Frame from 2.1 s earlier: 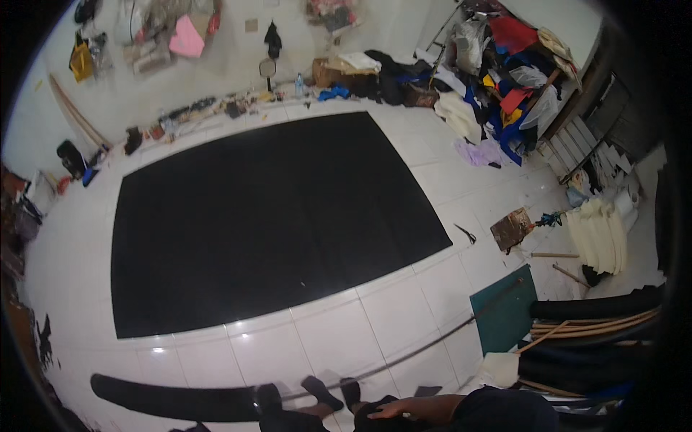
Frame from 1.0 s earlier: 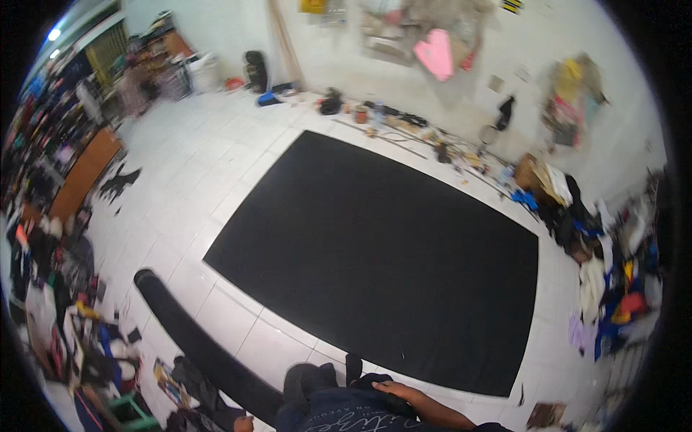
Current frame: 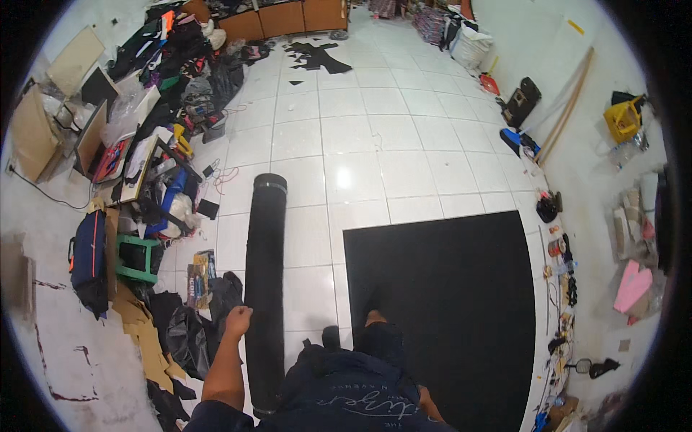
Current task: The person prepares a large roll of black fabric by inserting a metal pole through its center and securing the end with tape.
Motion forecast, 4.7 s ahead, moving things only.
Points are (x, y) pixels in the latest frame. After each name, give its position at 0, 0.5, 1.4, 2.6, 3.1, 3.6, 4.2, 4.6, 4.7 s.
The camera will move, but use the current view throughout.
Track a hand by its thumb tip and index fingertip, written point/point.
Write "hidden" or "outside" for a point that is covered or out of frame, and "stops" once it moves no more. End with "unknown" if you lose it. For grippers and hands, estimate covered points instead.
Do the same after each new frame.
large roll of black fabric: (264, 297) (264, 297) (264, 297) (264, 297) (278, 290) (277, 284) (282, 285) (282, 287) (276, 285)
left hand: (250, 309)/(248, 311) (301, 296)/(298, 301) (265, 149)/(264, 157) (277, 168)/(273, 174) (258, 190)/(255, 198) (261, 187)/(257, 194) (272, 185)/(266, 191) stops
right hand: (411, 386)/(411, 386) (452, 248)/(454, 252) (330, 110)/(329, 114) (284, 163)/(287, 168) (282, 186)/(278, 191) (283, 184)/(279, 190) (284, 184)/(284, 187) stops

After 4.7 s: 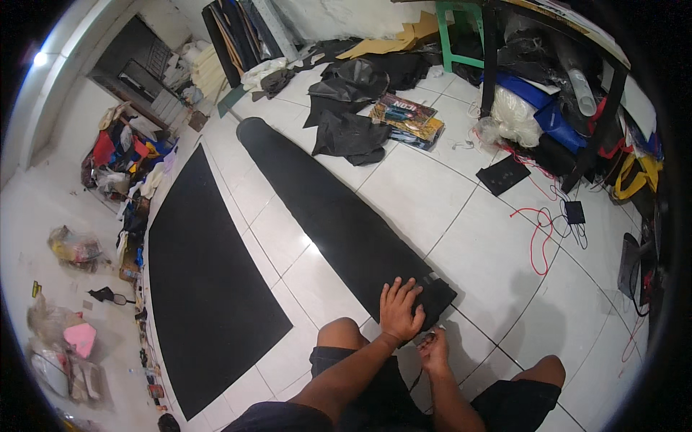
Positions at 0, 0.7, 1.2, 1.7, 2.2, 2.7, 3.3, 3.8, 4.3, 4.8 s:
large roll of black fabric: (324, 208) (325, 208) (319, 228) (325, 229) (325, 224) (319, 228) (328, 226) stops
left hand: (416, 308)/(417, 288) (420, 303)/(419, 283) (400, 315)/(397, 294) (418, 316)/(422, 299) (423, 303)/(425, 290) (401, 322)/(405, 305) (412, 311)/(414, 297) stops
right hand: (433, 327)/(427, 332) (435, 318)/(427, 318) (415, 327)/(410, 330) (408, 341)/(409, 336) (405, 338)/(411, 327) (403, 340)/(400, 332) (404, 335)/(407, 329) (406, 330)/(407, 331) (412, 329)/(410, 329) (411, 327)/(412, 324)

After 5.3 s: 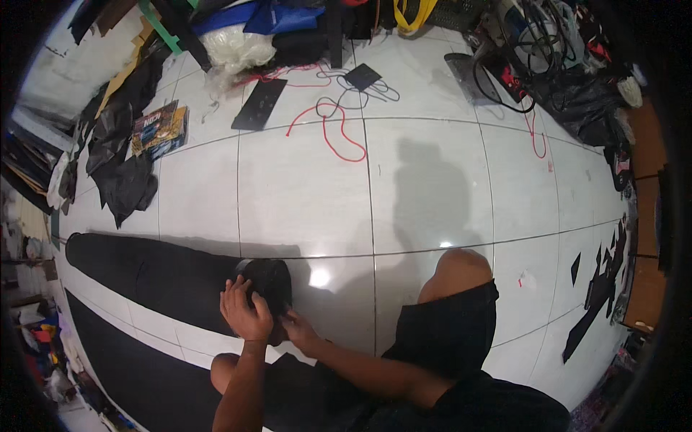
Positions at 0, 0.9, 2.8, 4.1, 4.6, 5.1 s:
large roll of black fabric: (157, 278) (162, 288) (72, 253) hidden hidden hidden
left hand: (254, 295)/(247, 283) (268, 326)/(254, 311) outside (92, 404)/(94, 404) (81, 386)/(84, 387) (66, 376)/(69, 377)
right hand: (281, 314)/(282, 302) (300, 320)/(293, 317) (123, 323)/(130, 313) (60, 313)/(63, 306) (40, 327)/(43, 323) (52, 310)/(53, 308)

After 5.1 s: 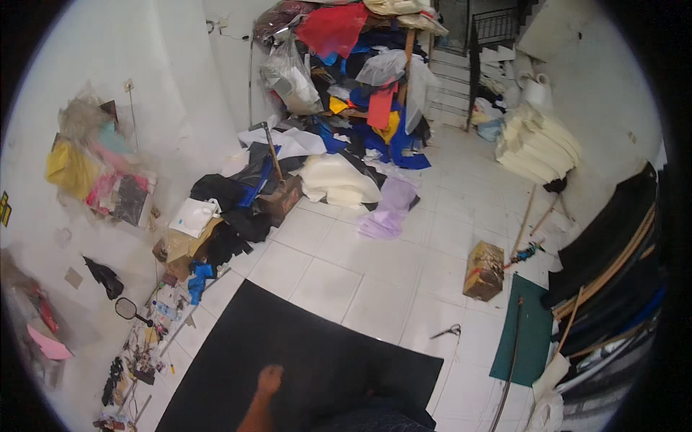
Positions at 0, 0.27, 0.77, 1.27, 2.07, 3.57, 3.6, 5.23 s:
silver metal pole with rust patch: (251, 82) (251, 82) (251, 82) (251, 82) (251, 82) (252, 63) (252, 63) hidden
left hand: (277, 371)/(275, 371) (297, 397)/(294, 400) (275, 220)/(274, 225) (277, 241)/(273, 245) (212, 106)/(207, 107) (210, 73)/(204, 66) (210, 73)/(204, 66) (387, 202)/(393, 204)
right hand: (422, 431)/outside (450, 289)/(449, 293) (406, 265)/(410, 270) (401, 165)/(401, 169) (316, 142)/(320, 146) (245, 80)/(248, 80) (245, 79)/(248, 79) unknown

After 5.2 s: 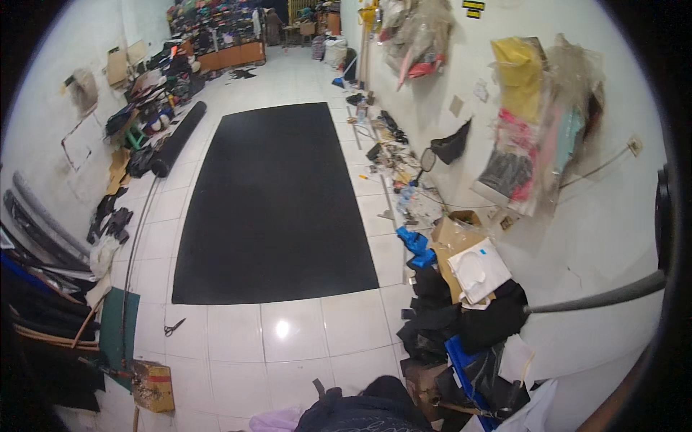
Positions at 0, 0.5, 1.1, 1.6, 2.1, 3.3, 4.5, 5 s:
silver metal pole with rust patch: hidden hidden (364, 37) (341, 42) (290, 25) (257, 72) (225, 63) (212, 72)
left hand: (248, 428)/(243, 430) (244, 325)/(240, 327) (232, 306)/(227, 311) (205, 165)/(203, 170) (229, 168)/(227, 178) (209, 97)/(206, 102) (199, 77)/(196, 79) (223, 70)/(221, 73)

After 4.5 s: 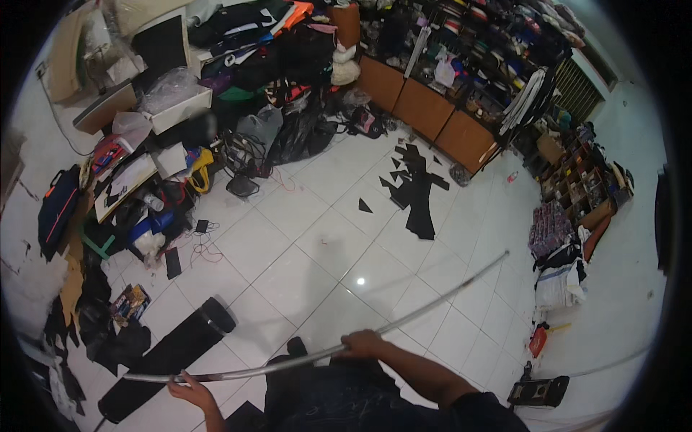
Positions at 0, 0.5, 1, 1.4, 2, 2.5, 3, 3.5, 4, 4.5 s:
silver metal pole with rust patch: (335, 351) (305, 253) (285, 243) (297, 247) (268, 252) (281, 246) (293, 249) (288, 252) (286, 254) (277, 255)
left hand: (182, 373)/(170, 376) (323, 321)/(313, 320) (369, 256)/(366, 269) (387, 253)/(393, 259) (203, 322)/(202, 335) (212, 307)/(217, 310) (236, 297)/(241, 296) (227, 302)/(230, 300) stops
right hand: (335, 357)/(347, 346) (310, 253)/(321, 247) (293, 238)/(302, 231) (299, 248)/(307, 239) (282, 243)/(288, 236) (309, 233)/(311, 226) (311, 242)/(312, 238) (303, 249)/(304, 242) (302, 251)/(302, 243) (295, 248)/(291, 244)

